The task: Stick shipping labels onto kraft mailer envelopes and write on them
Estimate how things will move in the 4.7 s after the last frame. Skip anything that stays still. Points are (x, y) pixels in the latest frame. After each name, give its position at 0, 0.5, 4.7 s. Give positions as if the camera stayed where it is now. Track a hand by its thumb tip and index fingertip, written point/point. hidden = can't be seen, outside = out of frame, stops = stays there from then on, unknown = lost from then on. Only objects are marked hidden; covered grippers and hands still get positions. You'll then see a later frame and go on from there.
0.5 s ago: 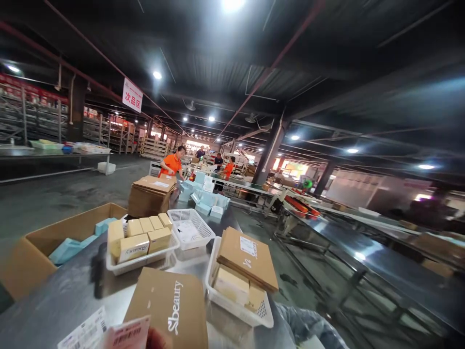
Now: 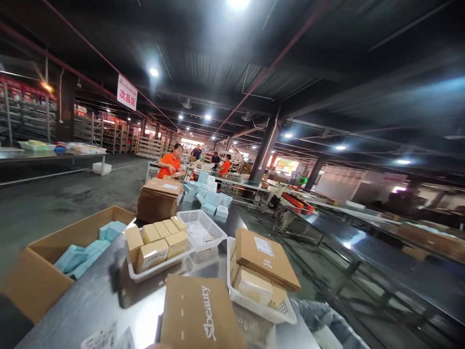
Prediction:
tan product box: (153, 255) (153, 255) outside
strip of shipping labels: hidden (126, 313) outside

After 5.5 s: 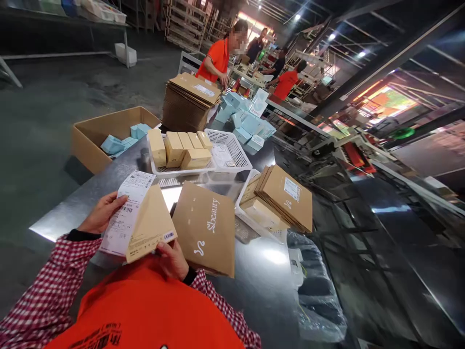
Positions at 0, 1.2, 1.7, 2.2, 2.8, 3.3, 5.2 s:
tan product box: (151, 225) (182, 188) (184, 172) (180, 167) (176, 162) stops
strip of shipping labels: (125, 214) (121, 219) (122, 218) (118, 211) (127, 215) (134, 230) (185, 279)
left hand: (131, 201)/(131, 195) (111, 197)/(116, 193) (114, 195)/(116, 191) (109, 190)/(112, 186) (122, 207)/(130, 200) (127, 228)/(134, 217) (181, 269)/(183, 264)
right hand: (159, 247)/(161, 234) (191, 187)/(195, 185) (195, 168)/(197, 171) unknown

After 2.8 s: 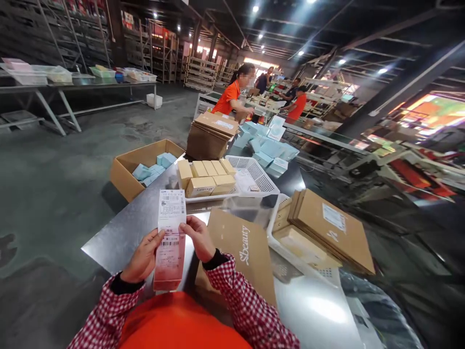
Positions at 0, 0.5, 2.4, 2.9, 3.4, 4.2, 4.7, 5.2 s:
strip of shipping labels: (171, 239) (179, 254) (226, 315) (228, 329) (214, 298) (198, 287) (206, 281) (177, 252)
kraft mailer envelope: (238, 260) (238, 260) (238, 260) (238, 260) (238, 260) (231, 261) (255, 253) (227, 175)
white shipping label: hidden hidden (223, 268) (236, 277) (237, 239) (237, 238) (257, 228) (234, 171)
left hand: (167, 231)/(171, 225) (173, 252)/(176, 242) (219, 303)/(219, 298) (243, 303)/(242, 297) (226, 282)/(223, 287) (202, 267)/(202, 262) (206, 262)/(205, 260) (178, 237)/(171, 245)
right hand: (181, 223)/(180, 221) (190, 245)/(189, 240) (249, 313)/(238, 304) (257, 272)/(248, 276) (240, 242)/(243, 235) (267, 268)/(265, 263) (294, 260)/(286, 249) (231, 183)/(230, 182)

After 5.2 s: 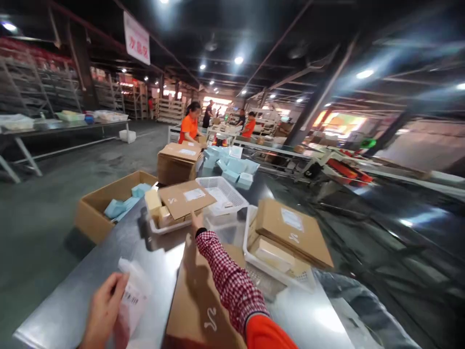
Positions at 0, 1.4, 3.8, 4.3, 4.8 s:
strip of shipping labels: (131, 299) (159, 343) (159, 300) (169, 333) outside
left hand: (131, 279)/(126, 291) (162, 319)/(163, 325) (149, 302)/(154, 302) (174, 312)/(176, 303) (174, 320)/(170, 334)
right hand: (192, 206)/(194, 205) (176, 322)/(169, 319) (200, 221)/(195, 217) (185, 306)/(180, 305) (222, 257)/(222, 250)

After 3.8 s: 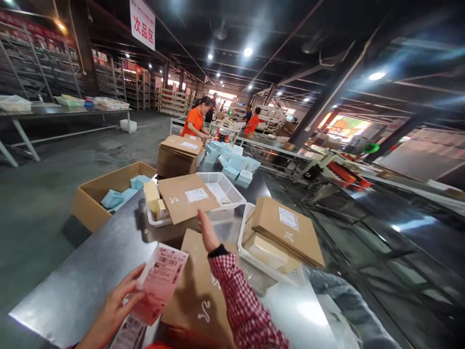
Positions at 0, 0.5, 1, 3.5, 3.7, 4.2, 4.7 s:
strip of shipping labels: (155, 288) (163, 318) (164, 334) (157, 324) (155, 327) (154, 325) outside
white shipping label: hidden hidden (214, 253) (192, 186) stops
left hand: (144, 289)/(149, 289) (169, 299)/(170, 291) (168, 306)/(164, 319) (147, 322)/(150, 339) (146, 325)/(151, 340) (169, 291)/(168, 291) (172, 307)/(166, 325)
right hand: (198, 214)/(193, 210) (179, 295)/(175, 293) (217, 250)/(218, 243) (186, 261)/(177, 250) (181, 321)/(176, 301) (181, 296)/(177, 296) (220, 249)/(220, 247)

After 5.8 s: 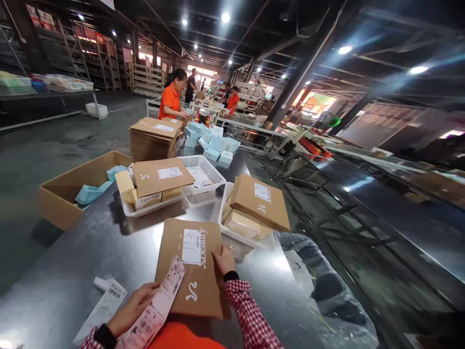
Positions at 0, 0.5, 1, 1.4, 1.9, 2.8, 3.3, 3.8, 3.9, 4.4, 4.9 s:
strip of shipping labels: (156, 306) (135, 307) (125, 313) (143, 306) (162, 311) (159, 310) (136, 307) (141, 307) (139, 308) (154, 307) (170, 315)
kraft mailer envelope: (192, 267) (177, 199) (163, 179) (163, 179) (163, 179) (163, 179) (163, 179) hidden hidden hidden hidden
kraft mailer envelope: hidden (188, 265) (188, 265) (188, 265) (188, 265) (189, 265) (178, 194) (167, 181) stops
white shipping label: (193, 246) (186, 184) (169, 176) (169, 176) (169, 176) (169, 176) hidden hidden hidden hidden hidden
white shipping label: hidden hidden hidden hidden (193, 245) (192, 247) (186, 183) (175, 179) stops
left hand: (158, 296)/(163, 301) (130, 306)/(137, 295) (121, 302)/(132, 291) (154, 279)/(154, 279) (159, 298)/(155, 314) (154, 306)/(162, 308) (123, 326)/(131, 324) (135, 324)/(139, 322) (131, 304)/(139, 298) (157, 282)/(152, 294) (160, 303)/(163, 310)
right hand: (214, 251)/(216, 248) (210, 192)/(209, 190) (147, 276)/(151, 268) (162, 272)/(160, 275) (194, 235)/(196, 230) (213, 247)/(216, 248) (207, 188)/(206, 190) (146, 278)/(148, 268) (150, 272)/(150, 268) (170, 272)/(171, 276) (190, 241)/(190, 232)

